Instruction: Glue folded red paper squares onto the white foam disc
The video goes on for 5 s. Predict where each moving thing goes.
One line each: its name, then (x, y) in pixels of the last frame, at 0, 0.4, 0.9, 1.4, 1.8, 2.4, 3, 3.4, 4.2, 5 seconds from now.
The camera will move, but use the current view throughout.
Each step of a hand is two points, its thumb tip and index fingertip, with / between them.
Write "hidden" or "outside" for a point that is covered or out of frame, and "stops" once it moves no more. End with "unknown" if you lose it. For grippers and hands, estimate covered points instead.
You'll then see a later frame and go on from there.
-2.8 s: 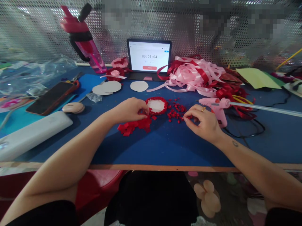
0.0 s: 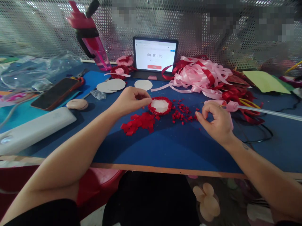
left hand: (150, 102)/(152, 104) (153, 117)/(151, 117) (153, 109)/(152, 110) (160, 102)/(156, 104) (148, 86)/(143, 86) (148, 86)/(144, 88) (119, 61)/(108, 64) (167, 107)/(163, 110) (168, 123)/(179, 117) (161, 121)/(180, 115)
right hand: (197, 114)/(202, 117) (194, 118)/(191, 103) (195, 118)/(190, 107) (193, 120)/(188, 110) (185, 125)/(179, 118) (164, 125)/(160, 117) (163, 124)/(160, 117) (172, 120)/(167, 111) (176, 118)/(174, 118) (183, 109)/(181, 114)

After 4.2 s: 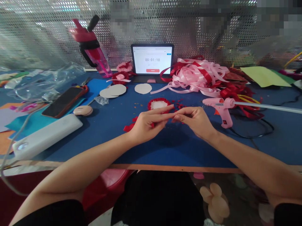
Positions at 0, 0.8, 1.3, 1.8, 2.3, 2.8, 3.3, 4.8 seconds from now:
left hand: (167, 122)/(177, 116) (161, 121)/(178, 114) (162, 120)/(177, 115) (160, 120)/(179, 113) (160, 119)/(179, 113) (162, 121)/(178, 113) (167, 121)/(171, 104) (170, 125)/(174, 116)
right hand: (174, 118)/(172, 117) (180, 108)/(179, 114) (177, 114)/(176, 116) (179, 112)/(178, 115) (179, 112)/(176, 112) (179, 111)/(178, 114) (180, 110)/(180, 111) (173, 127)/(172, 126)

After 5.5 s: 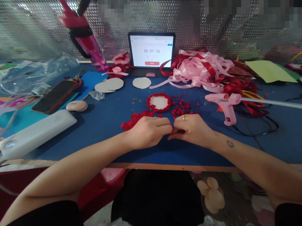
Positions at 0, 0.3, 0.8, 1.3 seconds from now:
left hand: (168, 129)/(170, 134) (170, 131)/(171, 137) (172, 120)/(170, 121) (172, 120)/(174, 119)
right hand: (167, 137)/(176, 135) (168, 138)/(177, 135) (176, 116)/(173, 116) (175, 123)/(175, 121)

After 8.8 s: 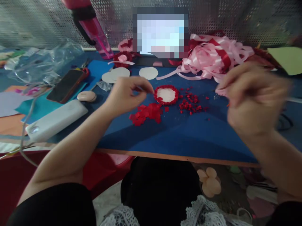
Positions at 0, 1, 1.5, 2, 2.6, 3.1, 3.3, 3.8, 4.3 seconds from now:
pink hot glue gun: (224, 93) (224, 93) (224, 93) (224, 93) (224, 93) (235, 95) (238, 96) (227, 121) (219, 125)
small red paper square: hidden (153, 90) (180, 112) (185, 119) stops
left hand: (148, 90)/(154, 91) (153, 91)/(151, 90) (181, 116)/(179, 106) (178, 132)/(182, 127) (180, 137)/(183, 128) stops
right hand: (222, 89)/(217, 101) (181, 111)/(183, 113) (183, 113)/(184, 115) (188, 116)/(192, 119) (220, 121)/(231, 128) unknown

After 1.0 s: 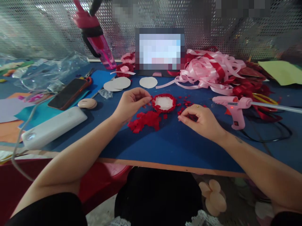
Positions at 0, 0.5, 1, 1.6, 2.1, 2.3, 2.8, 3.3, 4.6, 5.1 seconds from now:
pink hot glue gun: (235, 105) (235, 105) (235, 105) (235, 105) (235, 105) (235, 105) (228, 129) (220, 133) (215, 131) (205, 124)
small red paper square: (152, 99) (179, 120) (184, 127) stops
left hand: (152, 99)/(150, 98) (180, 124)/(178, 114) (177, 140)/(180, 135) (179, 145)/(182, 136) stops
right hand: (180, 118)/(181, 121) (181, 121)/(182, 123) (187, 123)/(191, 126) (218, 129)/(230, 136) unknown

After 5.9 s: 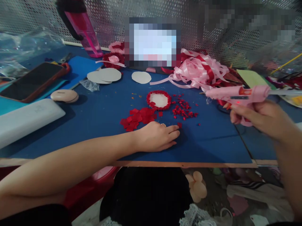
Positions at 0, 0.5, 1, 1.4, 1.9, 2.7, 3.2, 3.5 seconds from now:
pink hot glue gun: (243, 97) (223, 105) stops
left hand: (175, 142)/(177, 134) (175, 142)/(177, 134) (174, 142)/(177, 133) (175, 143)/(177, 134) (172, 124)/(168, 122) (175, 131)/(177, 128) stops
right hand: (232, 108)/(234, 120) (220, 113)/(223, 114) (193, 129)/(192, 128) (184, 126)/(183, 126) (185, 122)/(183, 121) (188, 130)/(187, 131) (188, 129)/(188, 131) (190, 128)/(190, 128)

